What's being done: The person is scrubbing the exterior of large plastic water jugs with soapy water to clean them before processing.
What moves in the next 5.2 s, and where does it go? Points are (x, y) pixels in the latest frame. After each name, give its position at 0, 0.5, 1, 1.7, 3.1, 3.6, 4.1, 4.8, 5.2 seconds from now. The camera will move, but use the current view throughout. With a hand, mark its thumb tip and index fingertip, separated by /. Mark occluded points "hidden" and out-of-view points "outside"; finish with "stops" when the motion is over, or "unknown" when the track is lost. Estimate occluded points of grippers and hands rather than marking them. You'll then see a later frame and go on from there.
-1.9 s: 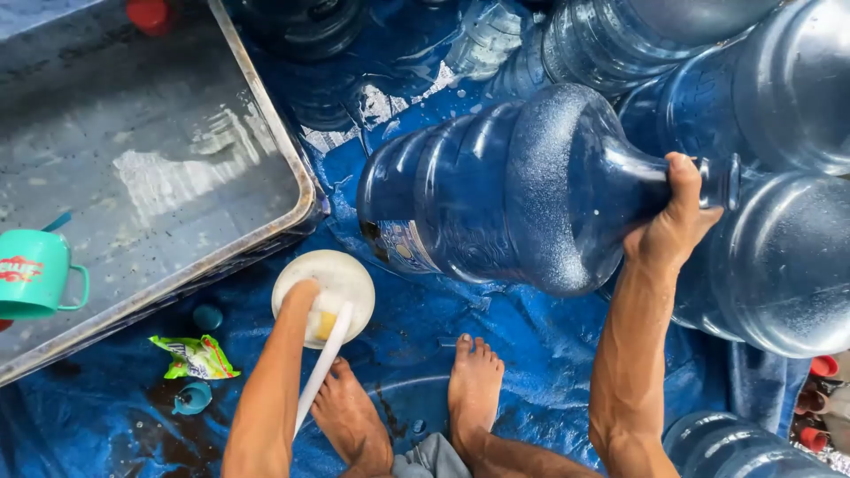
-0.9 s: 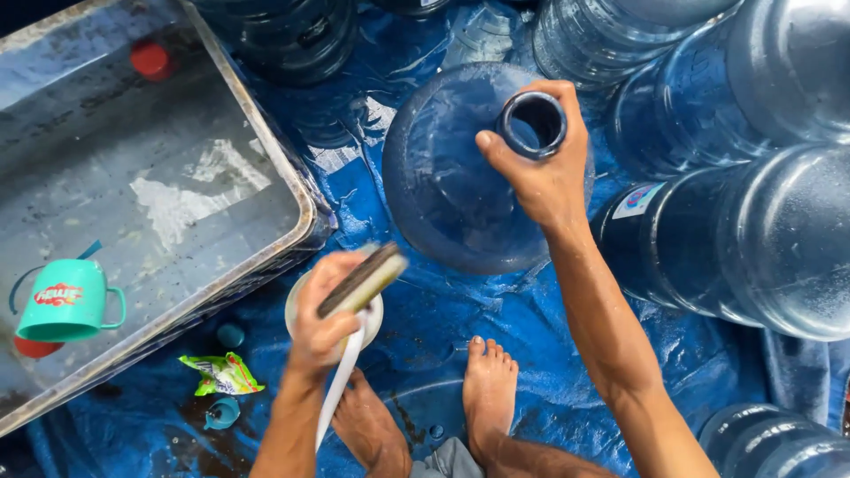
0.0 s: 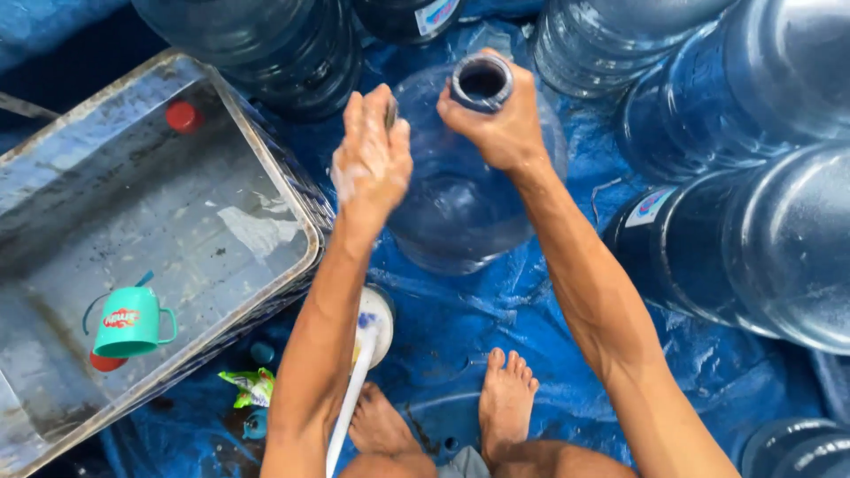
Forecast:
large blue plastic water jug: (465, 166) (454, 154) (471, 159) (460, 181) (427, 186) (440, 199) (443, 203) (457, 212) (459, 209)
small hand scrub brush: (389, 117) (453, 180) (471, 240) (397, 177) (437, 235) (391, 210) (373, 213) (401, 229) (423, 280)
left hand: (399, 127)/(381, 92) (462, 180)/(477, 114) (498, 239)/(500, 213) (416, 177)/(372, 140) (474, 239)/(466, 195) (410, 204)/(372, 166) (397, 212)/(345, 180) (421, 230)/(372, 183) (450, 279)/(396, 251)
right hand: (443, 103)/(455, 91) (489, 65)/(503, 55) (569, 79)/(586, 86) (554, 113)/(565, 119) (472, 158)/(495, 152) (491, 166)/(516, 159) (505, 172)/(531, 150) (556, 175)/(570, 156) (563, 169)/(575, 144)

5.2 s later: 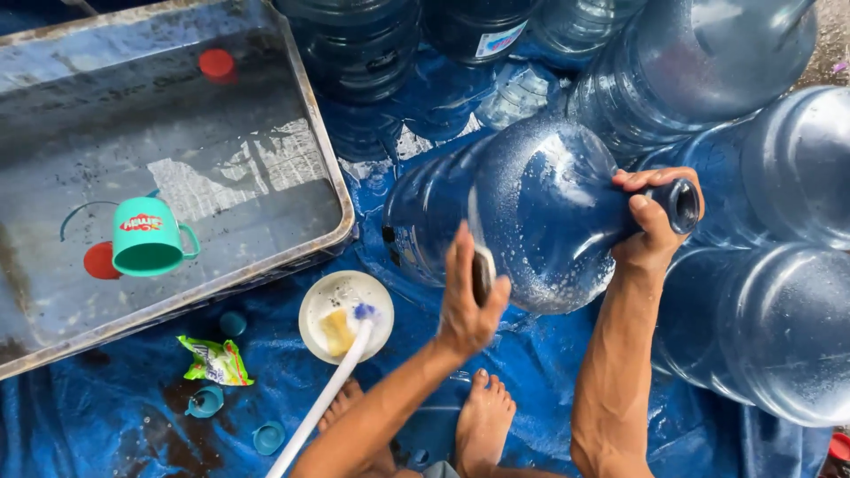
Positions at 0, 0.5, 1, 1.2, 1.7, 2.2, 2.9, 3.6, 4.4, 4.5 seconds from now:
large blue plastic water jug: (525, 215) (520, 215) (525, 206) (521, 197) (513, 194) (515, 205) (526, 211) (522, 221) (516, 215) (518, 213)
small hand scrub brush: (481, 272) (476, 210) (492, 145) (513, 248) (507, 261) (467, 171) (480, 276) (484, 175) (457, 210) (464, 268)
left hand: (502, 279)/(469, 237) (497, 211)/(468, 153) (513, 160)/(497, 98) (540, 268)/(557, 221) (531, 269)/(539, 219) (485, 176)/(470, 122) (498, 284)/(469, 226) (504, 173)/(501, 118) (474, 208)/(454, 155) (486, 270)/(456, 223)
right hand: (640, 203)/(657, 184) (616, 193)/(640, 182) (601, 173)/(629, 171) (607, 158)/(632, 159) (556, 173)/(599, 165) (551, 187)/(594, 184) (609, 189)/(652, 189) (525, 223)/(556, 210) (557, 202)/(594, 201) (571, 202)/(609, 199)

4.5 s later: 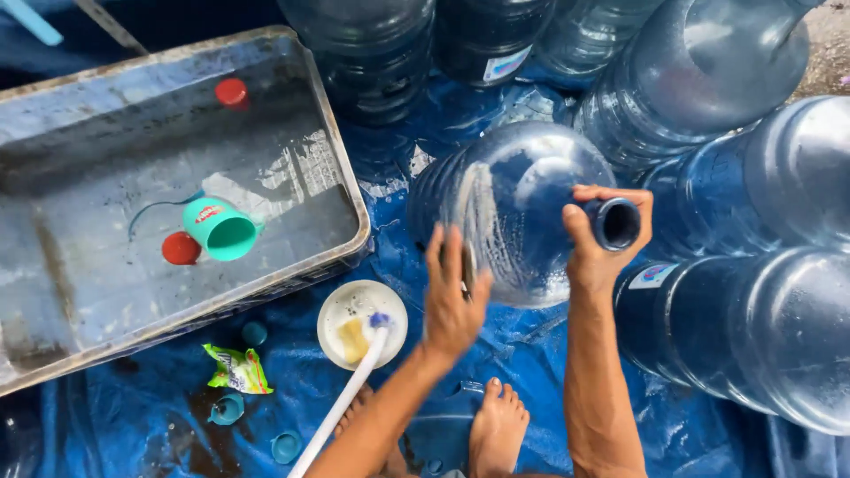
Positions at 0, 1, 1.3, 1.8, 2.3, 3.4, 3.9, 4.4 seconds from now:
large blue plastic water jug: (515, 215) (524, 226) (530, 225) (525, 236) (516, 236) (514, 213) (504, 203) (505, 209)
small hand scrub brush: (466, 270) (472, 243) (476, 244) (475, 176) (466, 217) (473, 151) (470, 206) (524, 296)
left hand: (487, 271)/(457, 227) (496, 253)/(482, 206) (499, 257)/(488, 208) (489, 186)/(467, 137) (480, 222)/(465, 170) (476, 166)/(467, 116) (483, 214)/(461, 169) (552, 312)/(560, 271)
right hand: (564, 202)/(600, 199) (602, 225)/(637, 213) (608, 228)/(641, 215) (625, 226)/(654, 221) (578, 217)/(606, 211) (532, 199)/(563, 197) (510, 183)/(553, 165) (533, 190)/(574, 171)

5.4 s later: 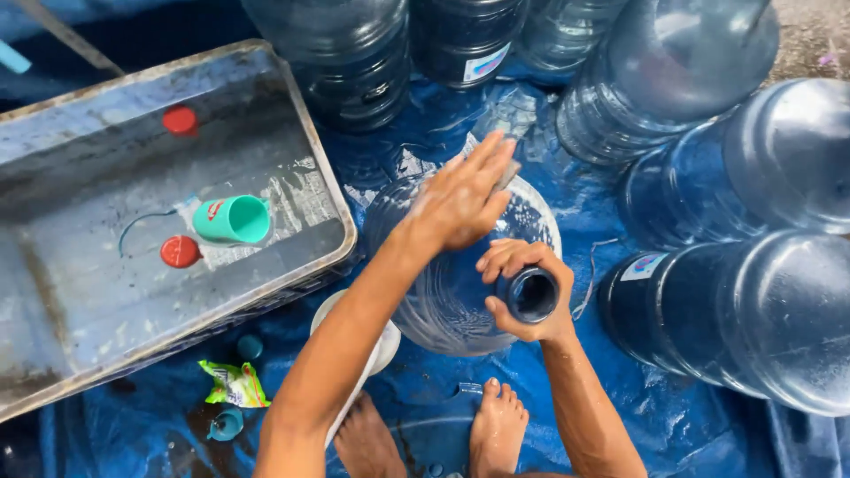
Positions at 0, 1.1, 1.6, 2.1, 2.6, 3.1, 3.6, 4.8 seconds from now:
large blue plastic water jug: (462, 263) (492, 241) (495, 250) (500, 241) (505, 219) (509, 223) (500, 210) (505, 204)
small hand scrub brush: (494, 173) (448, 171) (459, 216) (483, 253) (489, 304) (482, 304) (454, 274) (488, 266)
left hand: (509, 195)/(511, 144) (467, 189)/(440, 133) (478, 225)/(453, 160) (496, 264)/(506, 213) (510, 307)/(505, 279) (501, 308)/(465, 270) (471, 277)/(429, 238) (513, 283)/(504, 238)
right hand: (482, 300)/(508, 278) (587, 222)/(610, 211) (620, 229)/(638, 215) (604, 219)/(619, 207) (592, 188)/(615, 184) (598, 189)/(619, 189) (570, 183)/(598, 187) (534, 194)/(569, 192)

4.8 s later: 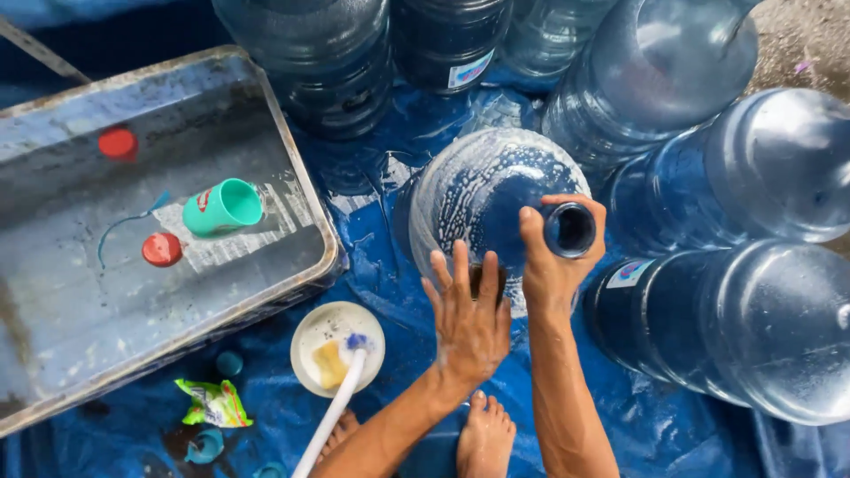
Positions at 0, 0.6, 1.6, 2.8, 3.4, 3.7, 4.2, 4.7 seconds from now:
large blue plastic water jug: (494, 219) (476, 257) (502, 268) (530, 268) (522, 250) (521, 259) (533, 254) (524, 288)
small hand scrub brush: (478, 281) (438, 208) (344, 331) (406, 218) (471, 246) (433, 227) (469, 265) (370, 308)
left hand: (503, 298)/(494, 253) (452, 213)/(449, 171) (373, 343)/(350, 327) (421, 209)/(403, 196) (503, 279)/(477, 218) (450, 223)/(440, 209) (494, 287)/(468, 231) (383, 310)/(368, 294)
right hand: (522, 210)/(557, 207) (460, 273)/(488, 261) (666, 299)/(671, 263) (689, 302)/(700, 286) (683, 275)/(675, 268) (678, 284)/(687, 273) (699, 283)/(690, 277) (691, 296)/(686, 286)

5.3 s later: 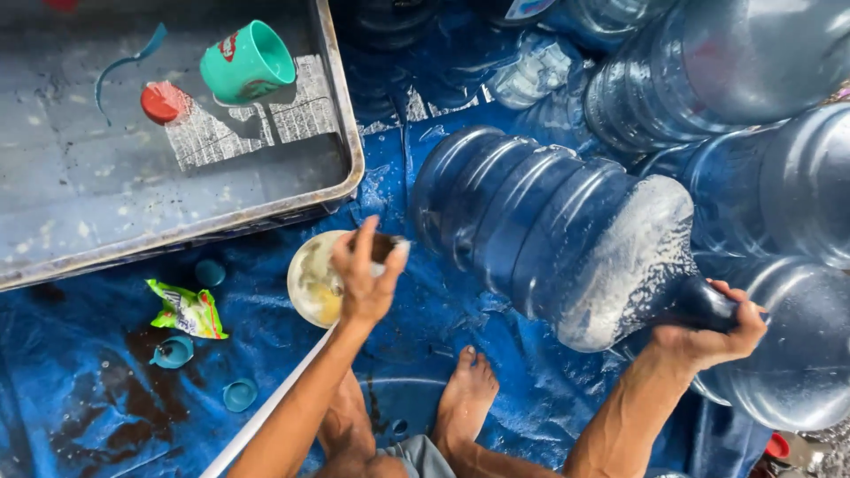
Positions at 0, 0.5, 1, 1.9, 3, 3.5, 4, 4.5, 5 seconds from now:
large blue plastic water jug: (564, 239) (562, 250) (570, 237) (555, 276) (555, 247) (547, 256) (555, 247) (553, 228) (562, 242)
small hand scrub brush: (382, 250) (519, 232) (425, 189) (527, 236) (349, 262) (418, 212) (461, 191) (526, 251) (431, 182)
left hand: (405, 255)/(379, 222) (544, 256)/(532, 218) (453, 189)/(423, 171) (561, 269)/(544, 215) (363, 261)/(341, 252) (440, 222)/(413, 190) (481, 190)/(449, 169) (542, 274)/(526, 221) (477, 195)/(458, 166)
right hand: (752, 312)/(738, 297) (755, 307)/(740, 312) (744, 291)/(761, 293) (746, 327)/(742, 314) (736, 341)/(747, 316) (729, 339)/(730, 322) (725, 324)/(717, 314) (730, 321)/(719, 315) (736, 320)/(731, 319)

